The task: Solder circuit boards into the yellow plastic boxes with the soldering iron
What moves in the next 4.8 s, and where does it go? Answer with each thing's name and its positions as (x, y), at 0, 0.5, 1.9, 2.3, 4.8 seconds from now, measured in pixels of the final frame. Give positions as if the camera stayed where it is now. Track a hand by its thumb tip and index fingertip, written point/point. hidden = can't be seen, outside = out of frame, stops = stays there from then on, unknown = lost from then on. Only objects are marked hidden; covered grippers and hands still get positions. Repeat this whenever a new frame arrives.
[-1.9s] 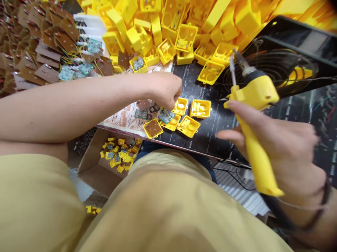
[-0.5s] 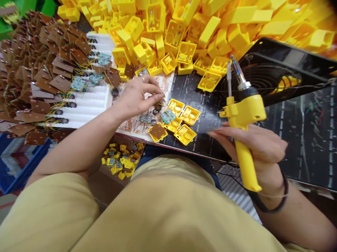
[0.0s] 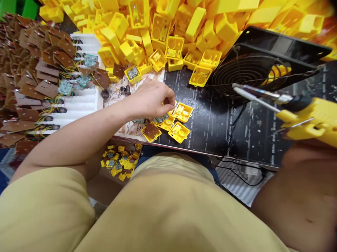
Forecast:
yellow soldering iron: (231, 124) (230, 135) (219, 141) (229, 136) hidden
yellow plastic box: (182, 112) (182, 112) (182, 112) (182, 112) (131, 168)
left hand: (168, 107)/(170, 109) (171, 111)/(170, 114) (174, 107)/(170, 109) (174, 108)/(170, 110) (129, 157)/(134, 159)

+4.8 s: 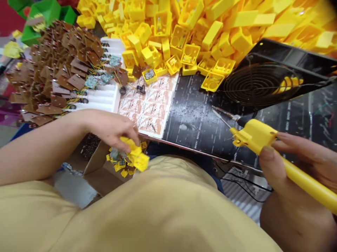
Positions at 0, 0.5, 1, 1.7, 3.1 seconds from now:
yellow soldering iron: hidden hidden (243, 118) (223, 115) (191, 109)
yellow plastic box: (173, 64) (173, 64) (173, 64) (202, 128) hidden
yellow plastic box: (150, 76) (163, 74) (175, 122) (177, 118) hidden
small green circuit board: (150, 74) (163, 97) (177, 121) (159, 99) (172, 113)
left hand: (138, 146)/(142, 151) (164, 82)/(163, 73) (172, 127)/(183, 111) (170, 103)/(172, 103) (171, 118)/(164, 120)

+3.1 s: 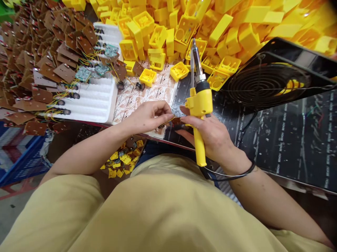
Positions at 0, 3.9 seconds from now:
yellow soldering iron: (200, 109) (241, 140)
left hand: (177, 118)/(168, 119) (182, 113)/(183, 114)
right hand: (180, 129)/(180, 121) (239, 151)/(247, 136)

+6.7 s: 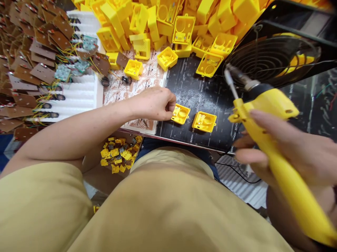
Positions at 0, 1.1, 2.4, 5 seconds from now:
yellow soldering iron: hidden (249, 105) (209, 103) (232, 134)
yellow plastic box: (204, 122) (215, 119) (197, 123) (205, 122)
yellow plastic box: (180, 114) (193, 122) (184, 116) (184, 116)
yellow plastic box: (133, 69) hidden (159, 116) (165, 124)
left hand: (165, 113)/(167, 114) (189, 127)/(198, 114) (147, 108)/(157, 112) (171, 109)/(172, 112)

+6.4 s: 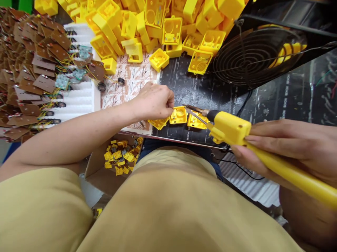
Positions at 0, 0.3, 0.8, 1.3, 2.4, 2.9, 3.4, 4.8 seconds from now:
yellow soldering iron: hidden (245, 120) (191, 100) (197, 90) hidden hidden (241, 113) (216, 67)
left hand: (167, 109)/(167, 111) (166, 110)/(167, 111) (167, 103)/(171, 105) (169, 108)/(170, 112) (165, 113)/(163, 116) (167, 113)/(164, 116) (167, 113)/(169, 111) (154, 76)/(158, 68)

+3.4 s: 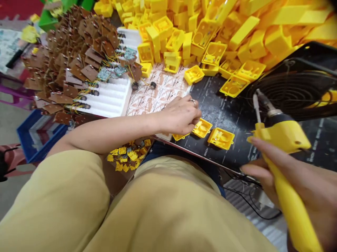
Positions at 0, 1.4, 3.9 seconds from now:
yellow soldering iron: (279, 143) (268, 95) (247, 162)
left hand: (190, 123)/(193, 122) (191, 87)/(194, 80) (199, 119)/(197, 121)
right hand: (239, 155)/(240, 140) (216, 118)/(227, 108) (237, 169)/(246, 175)

